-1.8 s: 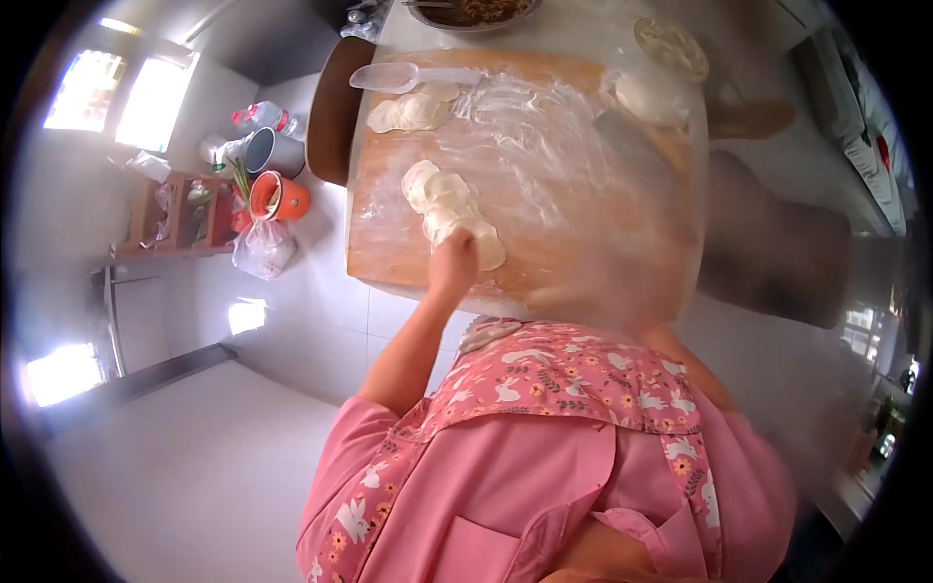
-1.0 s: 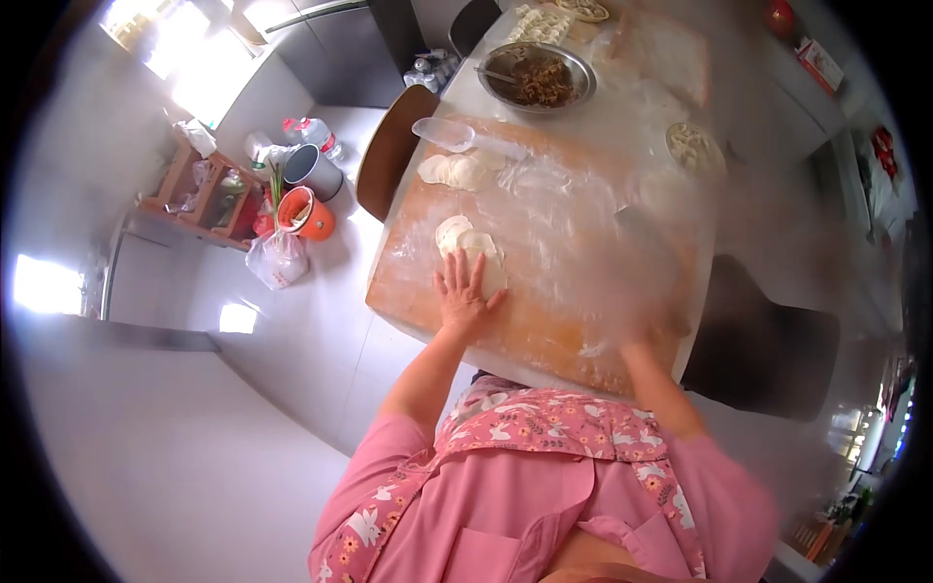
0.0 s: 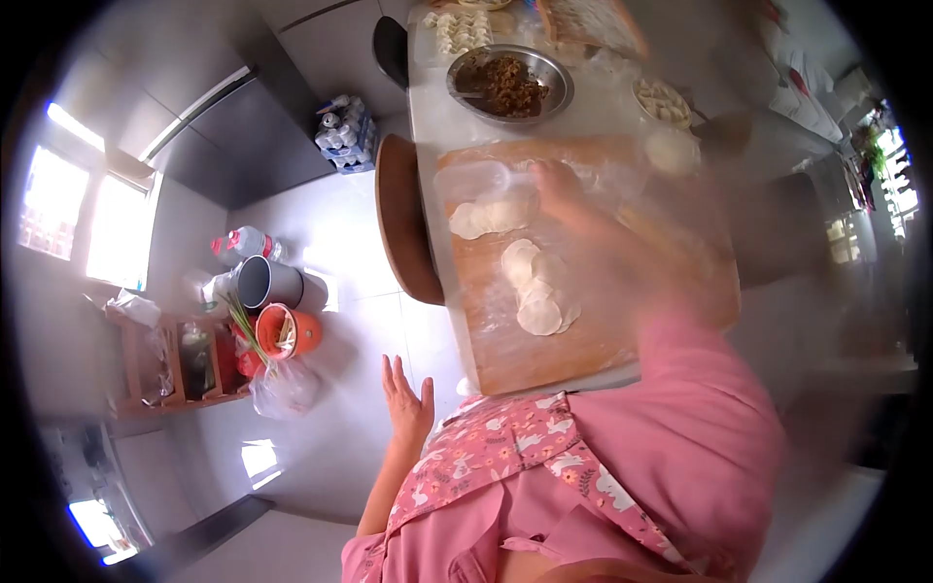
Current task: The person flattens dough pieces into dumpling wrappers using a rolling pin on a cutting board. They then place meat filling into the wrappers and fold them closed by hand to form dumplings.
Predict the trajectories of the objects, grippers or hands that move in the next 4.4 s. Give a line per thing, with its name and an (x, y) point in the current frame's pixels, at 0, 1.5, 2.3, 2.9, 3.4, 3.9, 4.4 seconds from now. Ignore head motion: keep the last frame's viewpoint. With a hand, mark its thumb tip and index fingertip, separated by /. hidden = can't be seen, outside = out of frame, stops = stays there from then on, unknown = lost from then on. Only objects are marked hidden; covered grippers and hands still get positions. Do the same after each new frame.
flat metal filling spatula: (469, 95) hidden hidden (469, 93) (477, 107) (483, 121) (489, 133)
round white dumpling wrapper: hidden hidden hidden (429, 71) (433, 59) (447, 60) (449, 63)
left hand: (428, 382)/(398, 359) (277, 298)/(274, 280) (350, 113)/(362, 96) (442, 61)/(451, 72) (442, 51)/(450, 58) (456, 53)/(465, 62) (458, 55)/(467, 64)
right hand: (540, 183)/(534, 168) (543, 190)/(561, 196) (558, 221)/(566, 224) (445, 42)/(453, 46) (469, 80)/(469, 89) (480, 98)/(487, 94) (478, 94)/(481, 93)

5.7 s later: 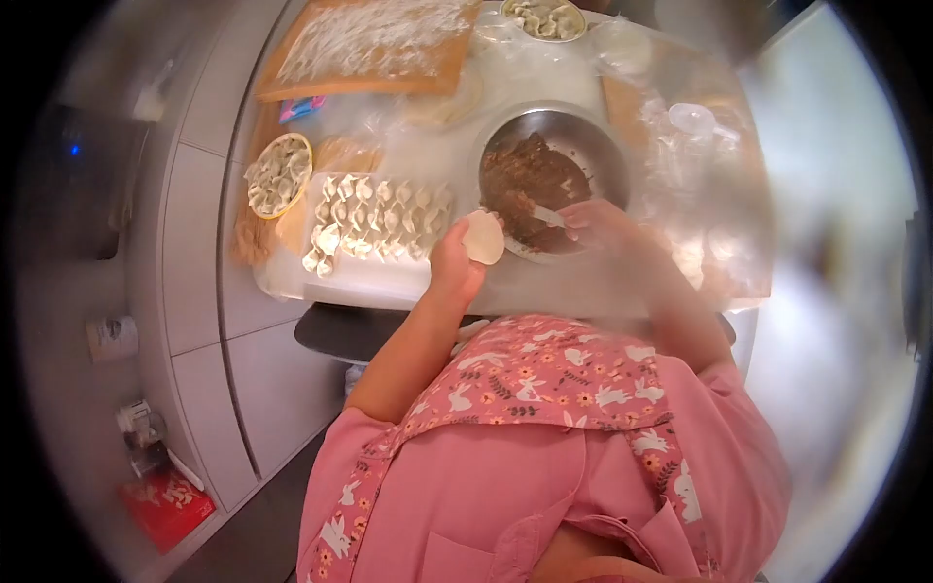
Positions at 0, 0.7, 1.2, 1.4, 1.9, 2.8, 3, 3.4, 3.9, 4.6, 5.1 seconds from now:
flat metal filling spatula: (545, 214) (535, 201) (525, 199) (520, 204) (568, 220) hidden hidden hidden hidden hidden hidden
round white dumpling wrapper: (483, 238) (516, 191) (519, 191) (514, 190) (501, 198) (550, 220) (550, 234) (550, 231) (568, 248) (562, 255) (561, 265)
left hand: (462, 217)/(481, 211) (484, 172)/(512, 163) (489, 173)/(514, 164) (501, 177)/(514, 168) (470, 171)/(499, 165) (557, 213)/(576, 209) (566, 236)/(580, 223) (529, 212)/(566, 206) (553, 242)/(585, 234) (554, 227)/(578, 204) (552, 223)/(581, 202)
right hand: (570, 224)/(555, 220) (576, 241)/(557, 207) (570, 242)/(547, 207) (566, 244)/(544, 209) (573, 254)/(574, 245) (562, 232)/(568, 221) (564, 228)/(566, 219) (572, 238)/(577, 229) (540, 258)/(552, 248) (565, 217)/(542, 247) (567, 231)/(539, 254)

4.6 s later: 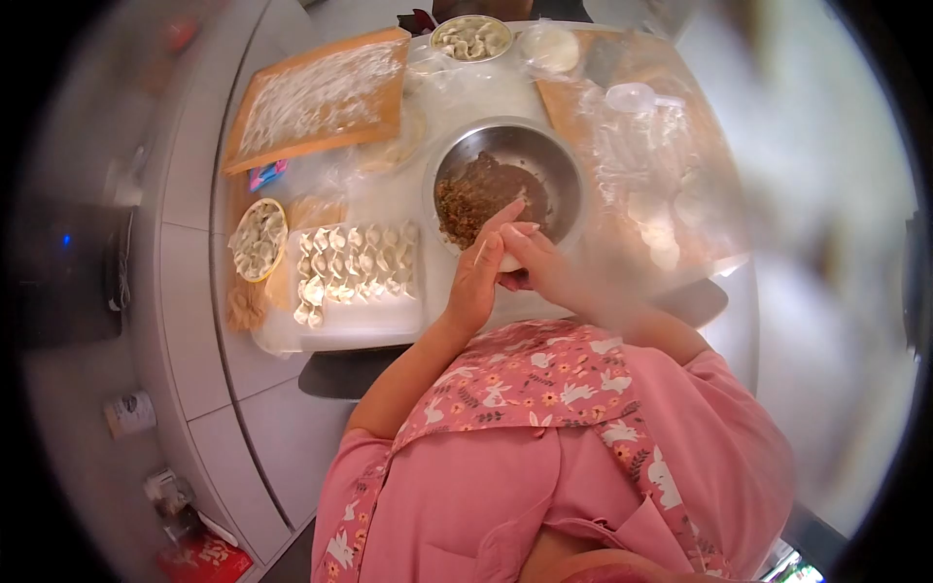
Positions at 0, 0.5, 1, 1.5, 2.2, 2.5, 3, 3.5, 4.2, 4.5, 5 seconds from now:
round white dumpling wrapper: (509, 259) (508, 268) (516, 262) (510, 272) (505, 248) (396, 283) (310, 312) (312, 312) (317, 309) (318, 312) (321, 317)
left hand: (491, 234)/(516, 208) (487, 231)/(516, 205) (519, 229)/(549, 212) (501, 238)/(535, 218) (480, 232)/(508, 213) (456, 284)/(466, 267) (320, 318)/(319, 317) (323, 322)/(321, 322) (317, 311)/(310, 303) (358, 284)/(352, 272) (474, 254)/(477, 238)
right hand: (504, 223)/(491, 256) (504, 235)/(488, 263) (524, 230)/(504, 249) (500, 257)/(494, 259) (499, 250)/(493, 252) (451, 272)/(469, 285) (466, 271)/(474, 269) (497, 254)/(500, 263) (658, 203)/(662, 199) (660, 203)/(662, 202) (633, 208)/(635, 198)

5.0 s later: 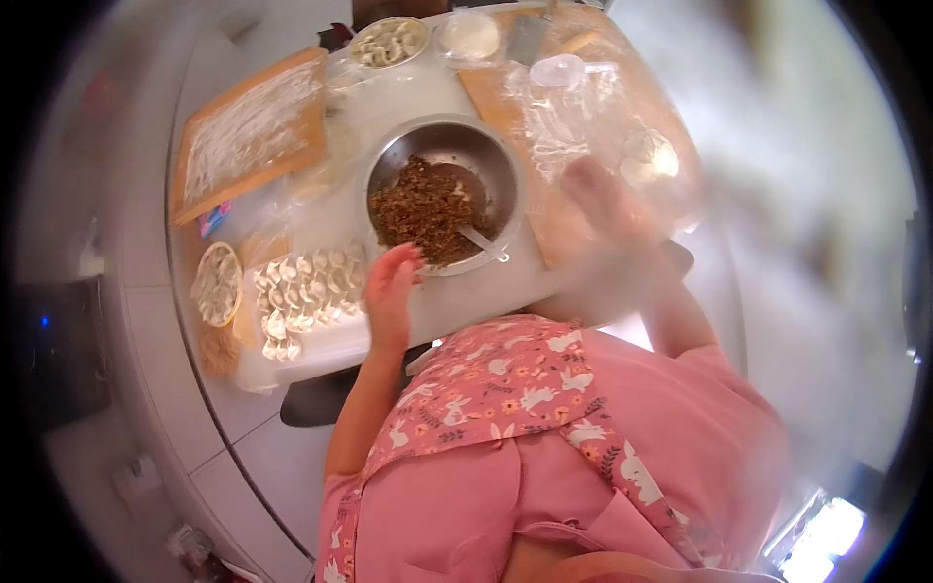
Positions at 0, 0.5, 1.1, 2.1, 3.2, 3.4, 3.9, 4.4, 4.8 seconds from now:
flat metal filling spatula: (483, 242) (480, 232) (480, 235) (440, 238) (424, 258) (422, 258) (438, 245) (401, 275) (406, 256)
round white dumpling wrapper: (579, 189) (397, 289) (400, 300) (385, 280) (393, 271) (391, 274) (381, 272) (378, 280) (376, 270)
left hand: (407, 265)/(409, 248) (384, 276)/(394, 262) (382, 289)/(390, 278) (362, 280)/(368, 269) (406, 264)/(393, 254) (369, 266)/(382, 251) (374, 271)/(376, 254) (353, 282)/(364, 263) (362, 271)/(368, 249)
right hand: (569, 184)/(570, 174) (477, 253)/(489, 236) (491, 236)/(491, 233) (448, 243)/(437, 245) (456, 295)/(431, 274) (450, 295)/(426, 274) (445, 264)/(426, 248) (437, 293)/(402, 285) (440, 281)/(407, 272)

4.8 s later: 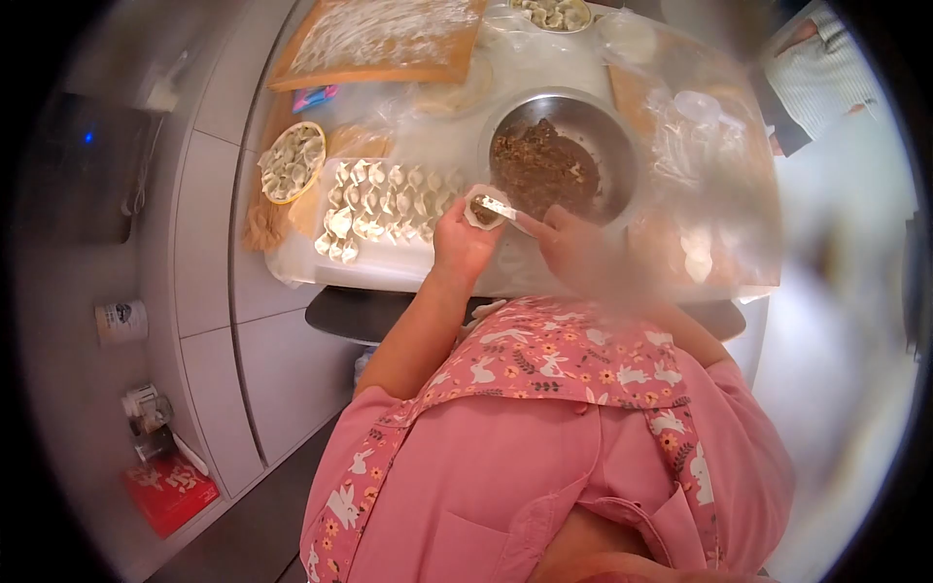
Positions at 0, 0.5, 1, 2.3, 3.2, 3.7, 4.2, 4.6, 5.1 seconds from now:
flat metal filling spatula: (501, 208) (522, 224) (537, 198) (577, 208) (582, 216) (584, 221) (587, 224) (590, 227) (594, 230)
round white dumpling wrapper: (485, 207) (499, 205) (486, 198) (524, 191) (551, 218) (555, 226) (553, 225) (553, 227) (548, 235)
left hand: (473, 202)/(484, 184) (473, 192)/(498, 180) (470, 189)/(487, 178) (494, 176)/(515, 167) (556, 223)/(563, 204) (531, 216)/(547, 213) (537, 220)/(549, 216) (528, 212)/(563, 210) (532, 207)/(567, 208)
right hand: (548, 244)/(522, 222) (559, 231)/(543, 222) (584, 223)/(570, 207) (592, 231)/(588, 214) (561, 218)/(563, 217) (563, 230)/(563, 182) (542, 225)/(532, 194) (554, 202)/(532, 247) (548, 194)/(531, 232)

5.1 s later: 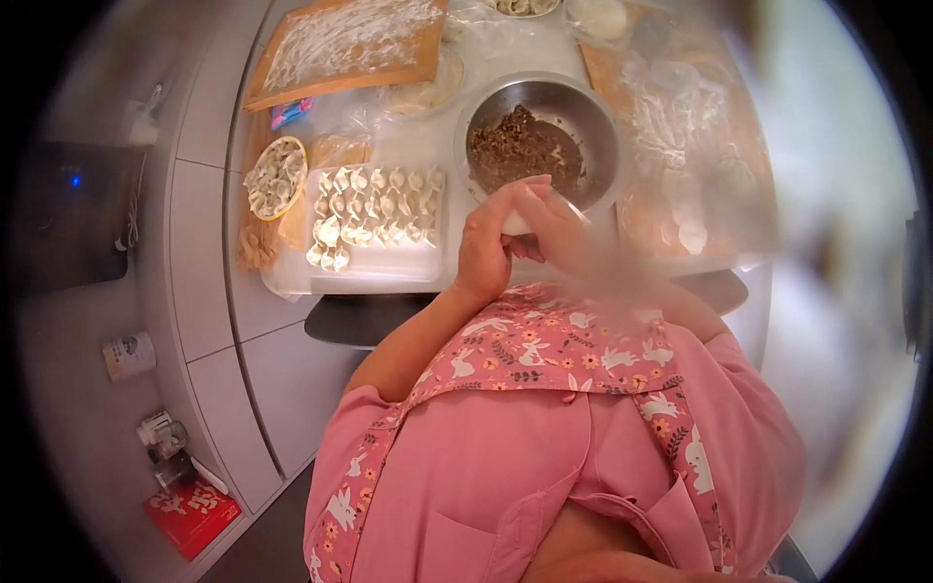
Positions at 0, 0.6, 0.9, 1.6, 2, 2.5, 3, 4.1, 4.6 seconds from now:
flat metal filling spatula: (574, 211) hidden hidden (547, 199) (567, 200) (567, 200) (567, 200) (546, 203) (538, 207)
round white dumpling wrapper: (518, 222) (511, 241) (419, 251) (346, 261) (346, 260) (353, 257) stops
round white dumpling wrapper: hidden hidden hidden hidden hidden (716, 195) (592, 195) (474, 238) (482, 232)
left hand: (506, 195)/(543, 193) (499, 212)/(518, 176) (487, 241)/(486, 223) (353, 260)/(349, 260) (349, 263)/(343, 258) (348, 243)/(342, 232) (509, 195)/(517, 175) (463, 222)/(470, 214) (465, 221)/(474, 211)
right hand: (520, 180)/(508, 220) (506, 210)/(506, 239) (477, 273)/(491, 244) (559, 202)/(565, 211) (710, 180)/(708, 181) (691, 189)/(695, 195) (597, 182)/(604, 172) (564, 207)/(558, 207) (557, 210)/(549, 208)

